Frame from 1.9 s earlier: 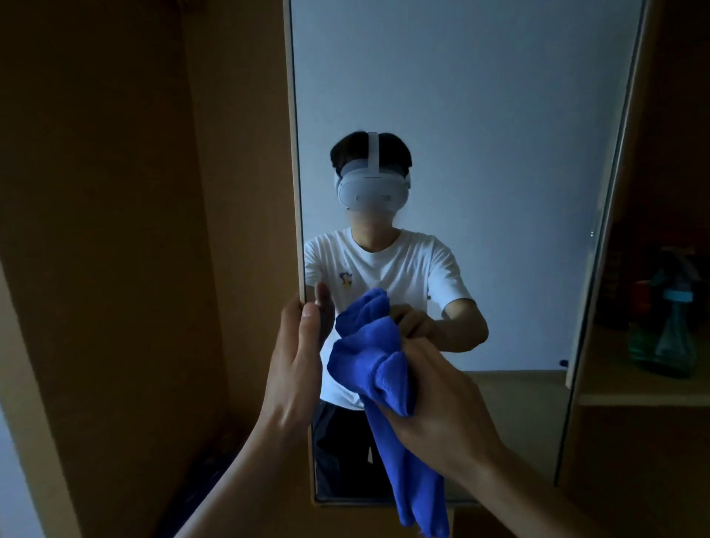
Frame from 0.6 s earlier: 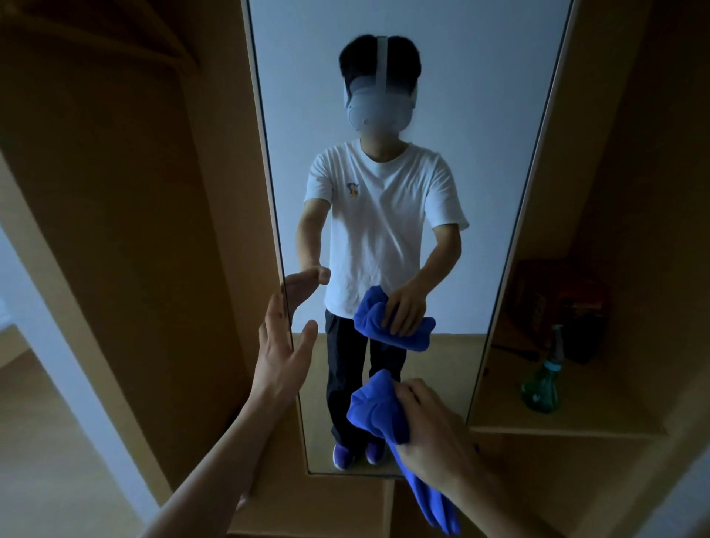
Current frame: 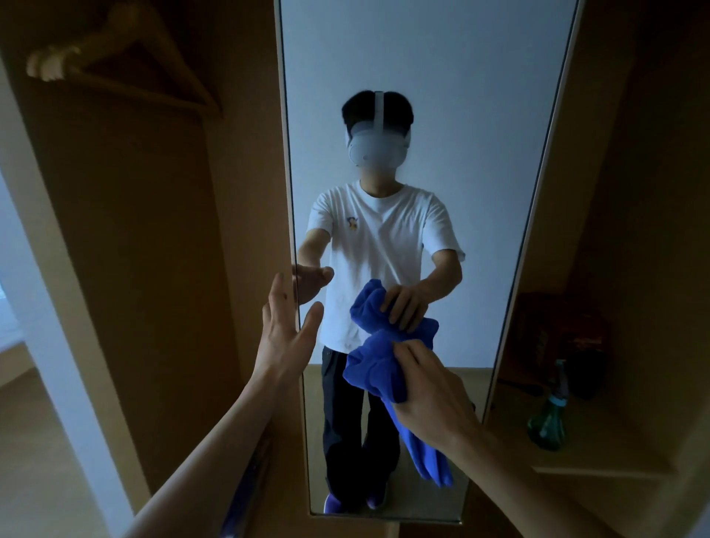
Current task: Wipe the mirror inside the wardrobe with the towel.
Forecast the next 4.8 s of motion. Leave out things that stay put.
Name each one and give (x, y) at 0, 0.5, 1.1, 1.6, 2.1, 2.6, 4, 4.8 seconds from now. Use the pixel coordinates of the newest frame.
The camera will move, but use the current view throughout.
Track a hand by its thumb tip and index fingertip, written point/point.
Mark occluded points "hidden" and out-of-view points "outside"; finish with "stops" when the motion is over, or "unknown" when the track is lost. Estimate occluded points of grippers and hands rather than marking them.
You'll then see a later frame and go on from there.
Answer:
blue towel: (386, 383) (366, 308) (342, 144) outside outside (323, 54) (340, 313) (344, 420)
left hand: (317, 302)/(279, 269) (316, 250)/(296, 218) (301, 143)/(284, 105) (277, 0)/outside (265, 7)/(289, 20) (266, 66)/(285, 89) (291, 301)/(296, 296) (288, 386)/(306, 394)
right hand: (391, 389)/(394, 372) (372, 311)/(366, 287) (347, 145)/(331, 109) outside outside (311, 71)/(298, 9) (319, 309)/(310, 278) (316, 420)/(316, 394)

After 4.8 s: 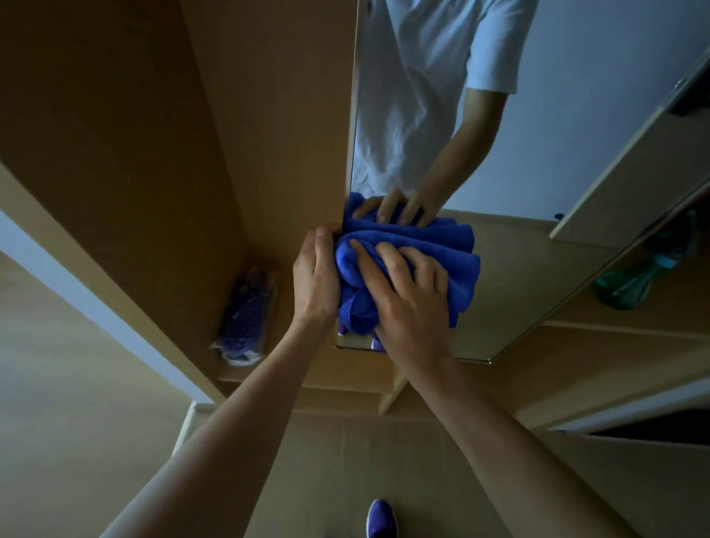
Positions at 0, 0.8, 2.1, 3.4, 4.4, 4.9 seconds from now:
blue towel: (405, 277) (377, 367) (513, 150) hidden hidden hidden
left hand: (321, 226)/(350, 239) (326, 308)/(340, 321) (427, 15)/outside unknown
right hand: (363, 273)/(366, 240) (355, 370)/(349, 345) (503, 148)/(499, 61) unknown

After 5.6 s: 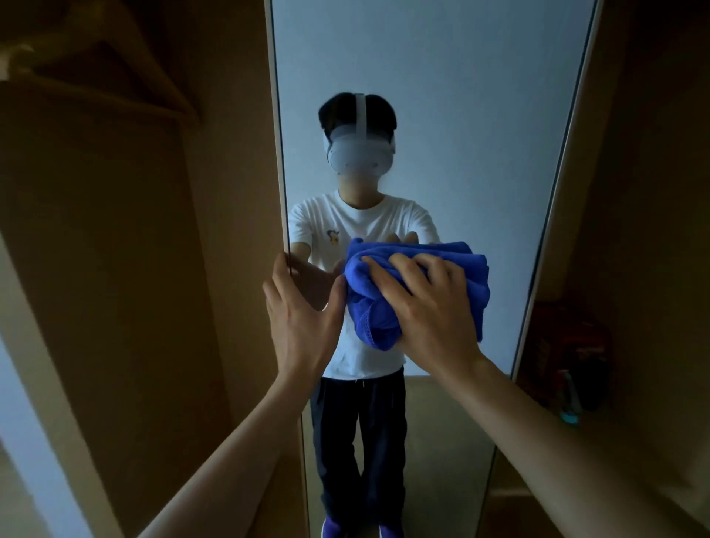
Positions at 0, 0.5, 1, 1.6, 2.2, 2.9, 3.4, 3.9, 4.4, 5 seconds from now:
blue towel: (413, 291) (407, 371) (404, 444) (399, 522) outside outside (448, 464) (491, 351) (522, 217) (569, 50)
left hand: (345, 277)/(287, 251) (344, 354)/(293, 321) (343, 434)/(297, 399) (341, 500)/(300, 466) (341, 533)/(304, 496) outside/(346, 509) (401, 458)/(404, 422) (496, 368)/(437, 298) (518, 243)/(504, 159) (530, 62)/(556, 1)
right hand: (386, 298)/(377, 257) (378, 380)/(374, 341) (386, 451)/(371, 418) (381, 529)/(365, 495) outside outside/(394, 513) (448, 484)/(437, 424) (487, 351)/(479, 306) (541, 210)/(510, 180) (561, 69)/(555, 2)

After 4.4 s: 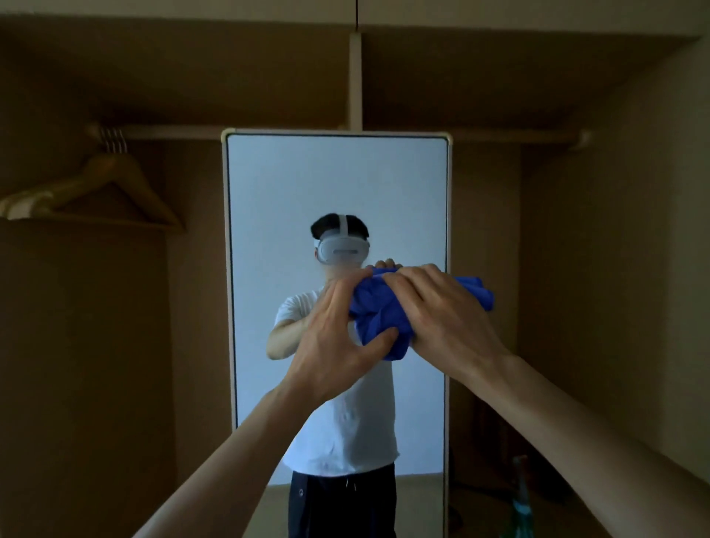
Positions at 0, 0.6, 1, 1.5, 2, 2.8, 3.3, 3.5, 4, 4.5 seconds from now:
blue towel: (399, 313) (414, 206) (413, 151) (415, 153) (421, 172) (418, 273) (415, 352) (413, 383) (412, 447) (412, 518)
left hand: (392, 333)/(377, 274) (388, 213)/(391, 185) (392, 160)/(382, 104) (394, 156)/(389, 116) (398, 176)/(396, 145) (388, 289)/(385, 253) (383, 372)/(383, 332) (384, 409)/(380, 366) (381, 480)/(377, 430) outside/(378, 503)
right hand: (417, 306)/(395, 285) (419, 213)/(404, 178) (405, 154)/(397, 123) (410, 161)/(397, 124) (411, 191)/(403, 144) (408, 290)/(402, 247) (403, 364)/(399, 324) (401, 395)/(396, 359) (396, 463)/(393, 424) (400, 530)/(394, 492)

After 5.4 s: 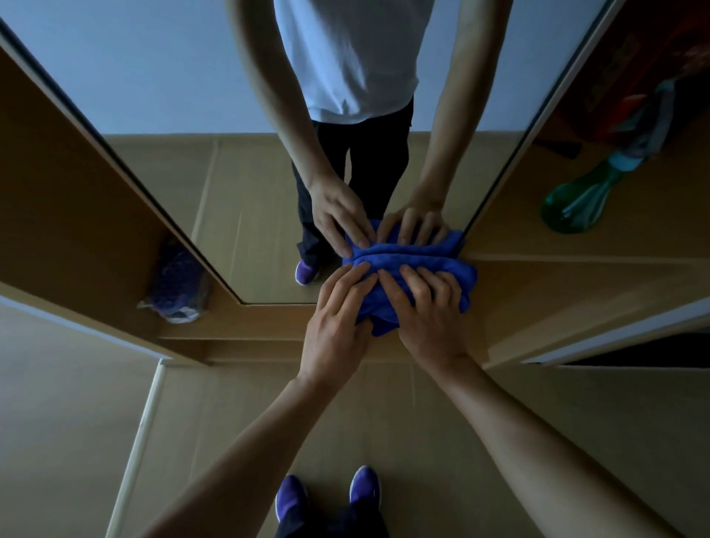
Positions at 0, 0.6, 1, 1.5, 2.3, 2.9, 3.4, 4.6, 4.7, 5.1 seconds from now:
blue towel: (405, 291) (399, 325) (404, 345) (419, 283) hidden hidden hidden hidden hidden hidden
left hand: (355, 320)/(366, 274) (353, 340)/(367, 305) (353, 354)/(370, 321) (414, 272)/(399, 210) unknown
right hand: (394, 292)/(390, 267) (389, 346)/(381, 309) (389, 359)/(379, 322) (403, 305)/(413, 262) unknown

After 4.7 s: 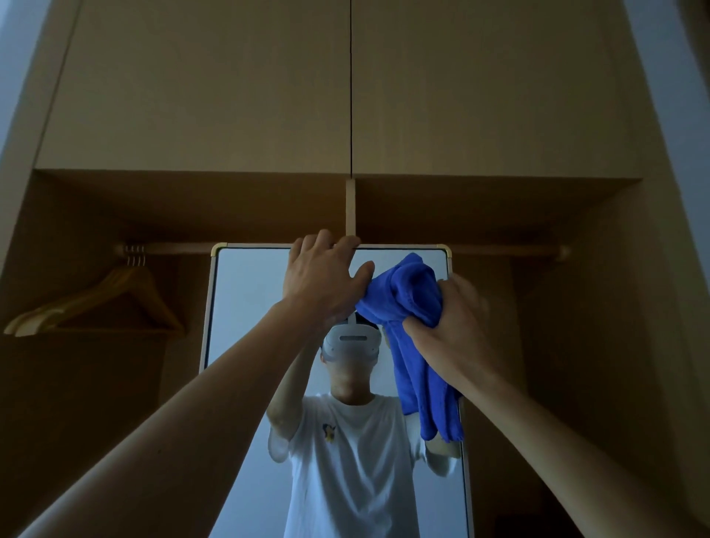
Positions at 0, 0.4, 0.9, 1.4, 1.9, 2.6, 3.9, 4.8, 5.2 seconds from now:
blue towel: (417, 333) (407, 269) (426, 253) (347, 255) (422, 258) (299, 258) (251, 257) (195, 272) (189, 378)
left hand: (368, 260)/(355, 238) (342, 245)/(339, 244) (327, 250)/(324, 242) (322, 256)/(321, 258) (271, 247)/(274, 239) (257, 259)/(254, 237) (224, 285)/(212, 245) (211, 362)/(203, 345) (210, 439)/(208, 424)
right hand: (410, 315)/(427, 311) (401, 250)/(414, 238) (412, 232)/(431, 216) (330, 233)/(352, 219) (410, 236)/(430, 222) (286, 238)/(300, 222) (240, 238)/(255, 225) (210, 265)/(196, 253) (208, 374)/(188, 358)

